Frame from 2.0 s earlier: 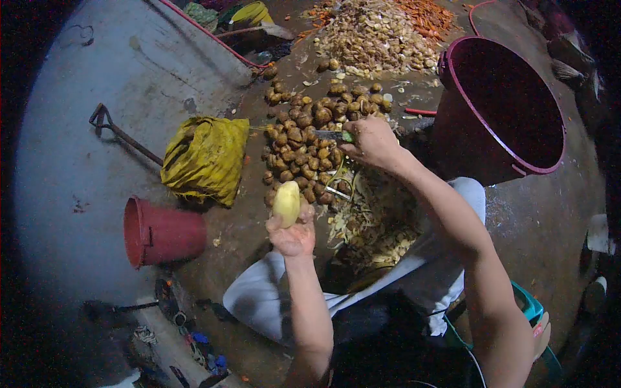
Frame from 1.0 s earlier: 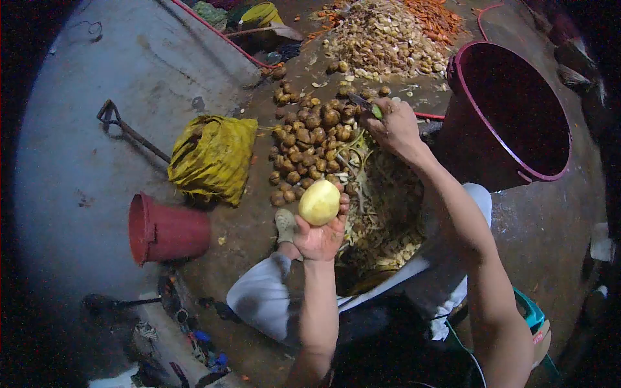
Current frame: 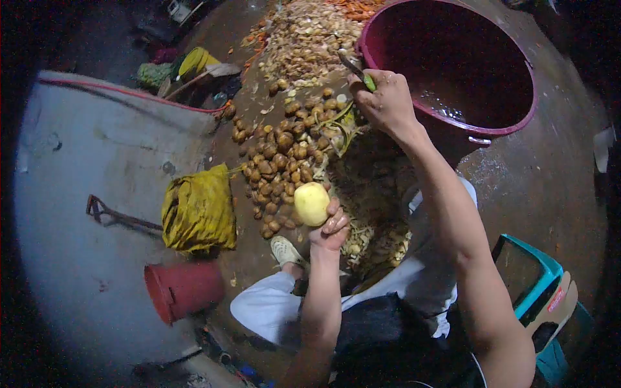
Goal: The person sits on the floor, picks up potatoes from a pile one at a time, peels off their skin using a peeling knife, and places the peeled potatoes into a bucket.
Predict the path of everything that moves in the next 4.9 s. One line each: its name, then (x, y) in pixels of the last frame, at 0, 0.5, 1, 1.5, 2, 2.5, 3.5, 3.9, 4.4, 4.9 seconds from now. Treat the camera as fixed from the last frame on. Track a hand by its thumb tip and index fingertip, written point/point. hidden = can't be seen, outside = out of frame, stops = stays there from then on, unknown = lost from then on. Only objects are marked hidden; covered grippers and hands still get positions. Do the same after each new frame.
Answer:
green-handled peeling knife: (365, 78) (471, 60) (506, 69) (476, 57) (399, 50) (328, 96) (264, 216) (269, 210) (274, 209) (289, 190)
large oval peeled potato: (311, 204) (375, 142) (439, 102) hidden hidden hidden hidden hidden hidden hidden
lumpy potato: hidden hidden hidden hidden hidden (305, 171) (238, 220) (241, 220) (242, 225) (234, 220)
left hand: (309, 201)/(326, 184) (366, 132)/(375, 122) (433, 109)/(439, 99) (428, 104)/(429, 98) (301, 175)/(294, 172) (309, 175)/(300, 172) (252, 232)/(226, 223) (253, 228)/(230, 222) (246, 236)/(234, 215) (235, 231)/(229, 211)
right hand: (355, 94)/(364, 88) (473, 37)/(465, 34) (512, 50)/(506, 40) (468, 37)/(471, 24) (383, 30)/(385, 37) (314, 73)/(315, 70) (270, 229)/(277, 214) (276, 224)/(280, 208) (281, 214)/(287, 205) (294, 190)/(298, 187)

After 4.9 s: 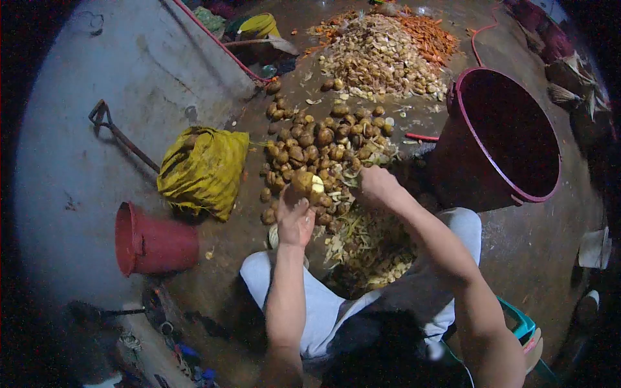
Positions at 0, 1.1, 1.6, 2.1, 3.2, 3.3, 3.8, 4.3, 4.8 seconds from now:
green-handled peeling knife: (357, 182) (337, 180) (336, 193) (334, 181) (335, 182) (336, 180) (334, 186) (323, 200) (332, 176)
lumpy potato: (307, 188) (318, 189) (319, 185) (315, 186) (314, 190) (311, 191) (318, 190) (316, 184) (309, 189)
left hand: (307, 201)/(300, 178) (317, 210)/(299, 190) (318, 209)/(300, 191) (316, 208)/(297, 188) (315, 209)/(297, 190) (313, 212)/(296, 191) (318, 212)/(299, 192) (312, 197)/(296, 182) (298, 187)/(301, 170)
right hand: (365, 184)/(365, 183) (321, 209)/(338, 190) (314, 203)/(333, 199) (315, 206)/(334, 187) (315, 207)/(340, 195) (317, 212)/(341, 190) (314, 211)/(342, 199) (314, 207)/(334, 205) (319, 209)/(340, 181)

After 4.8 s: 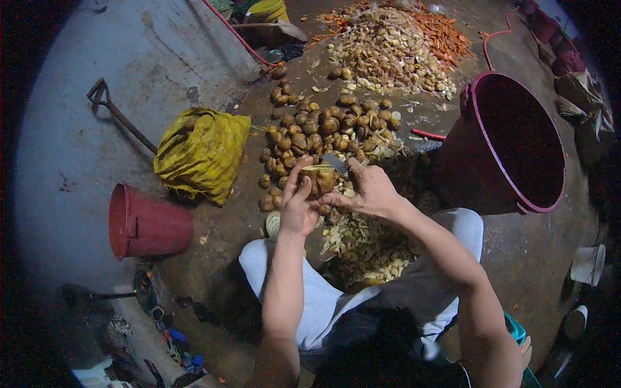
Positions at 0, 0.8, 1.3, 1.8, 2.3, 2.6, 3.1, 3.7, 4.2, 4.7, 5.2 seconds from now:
green-handled peeling knife: (343, 169) (341, 176) (347, 184) (341, 174) (342, 170) (337, 173) (338, 169) (342, 166) (338, 175) (335, 184) (345, 181)
left hand: (308, 178)/(310, 160) (322, 211)/(319, 170) (323, 203)/(314, 166) (317, 188)/(302, 162) (321, 206)/(313, 167) (320, 205)/(309, 167) (313, 194)/(300, 165) (318, 199)/(316, 166) (321, 211)/(314, 173) (323, 206)/(310, 172) (318, 194)/(313, 172)
right hand: (328, 202)/(351, 174) (328, 214)/(355, 185) (326, 205)/(349, 182) (326, 190)/(349, 185) (328, 213)/(348, 181) (326, 207)/(350, 187) (326, 189)/(339, 175) (327, 201)/(351, 178) (327, 217)/(350, 183) (325, 210)/(352, 189) (327, 188)/(347, 192)

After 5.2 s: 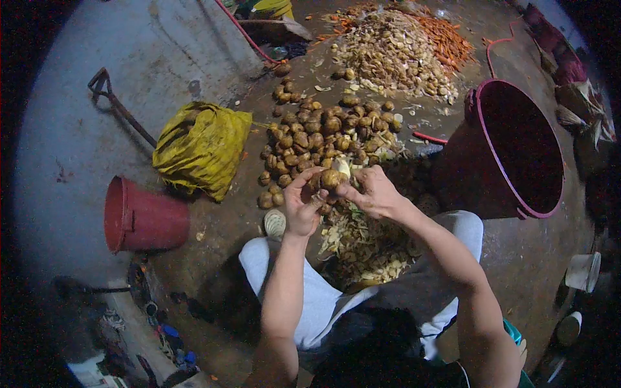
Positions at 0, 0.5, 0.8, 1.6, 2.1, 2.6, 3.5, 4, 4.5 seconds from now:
green-handled peeling knife: (353, 179) (354, 180) (347, 167) (348, 178) (348, 173) (342, 193) (345, 178) (347, 172) (348, 179)
left hand: (327, 192)/(322, 170) (330, 191)/(322, 173) (323, 193)/(317, 171) (332, 205)/(322, 175) (329, 199)/(320, 169) (332, 200)/(323, 170) (334, 202)/(320, 174) (322, 201)/(314, 169) (326, 209)/(320, 175)
right hand: (337, 186)/(355, 191) (333, 196)/(352, 184) (339, 174)/(350, 185) (336, 212)/(362, 186) (333, 207)/(354, 181) (334, 206)/(358, 189) (332, 207)/(360, 190) (334, 209)/(355, 175) (333, 215)/(361, 188)

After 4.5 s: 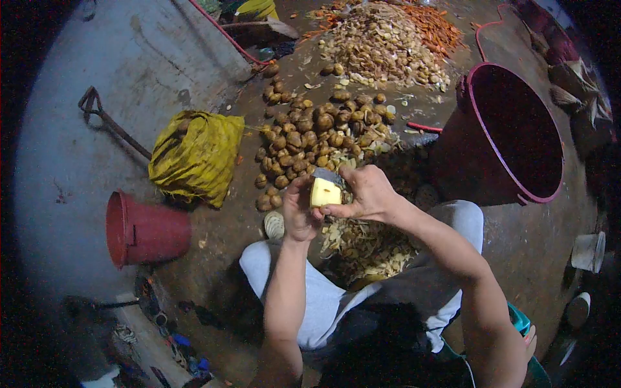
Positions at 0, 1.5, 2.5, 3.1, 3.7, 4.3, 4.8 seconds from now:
green-handled peeling knife: (339, 179) (339, 176) (338, 180) (336, 178) (337, 182) (336, 192) (347, 162)
left hand: (318, 212)/(310, 177) (318, 204)/(307, 172) (318, 205)/(309, 174) (308, 205)/(301, 180) (313, 202)/(325, 185) (300, 195)/(314, 178) (301, 190)/(311, 179)
right hand: (326, 217)/(353, 187) (328, 212)/(357, 185) (326, 198)/(354, 190) (324, 205)/(349, 182) (328, 220)/(357, 189) (325, 206)/(349, 189) (346, 161)/(361, 182)

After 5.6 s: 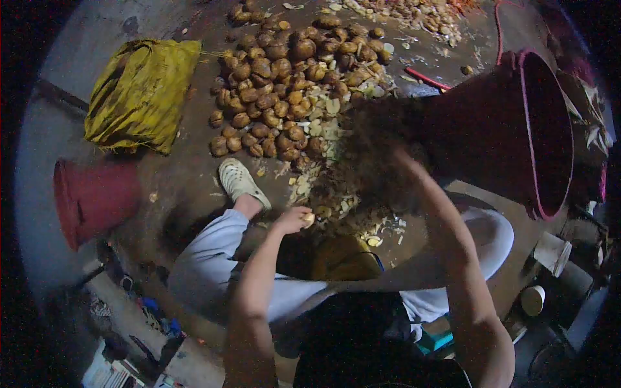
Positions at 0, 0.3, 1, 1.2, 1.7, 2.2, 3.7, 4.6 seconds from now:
green-handled peeling knife: (398, 153) (344, 149) (356, 140) (358, 149) (353, 148) (342, 145) (438, 93) (423, 106)
lumpy potato: (307, 219) (289, 179) (309, 193) stops
small oval potato: hidden hidden hidden hidden (243, 125) (241, 127) (340, 210) (340, 212)
left hand: (307, 222)/(309, 214) (290, 171)/(286, 165) (253, 122)/(239, 118) (249, 121)/(239, 119) (248, 123)/(237, 124) (228, 125)/(240, 117) (358, 234)/(353, 188) (352, 245)/(351, 196)
right hand: (382, 155)/(382, 145) (339, 165)/(337, 152) (353, 157)/(354, 142) (360, 161)/(356, 151) (352, 163)/(353, 146) (337, 152)/(348, 144) (425, 116)/(430, 96) (419, 123)/(422, 106)

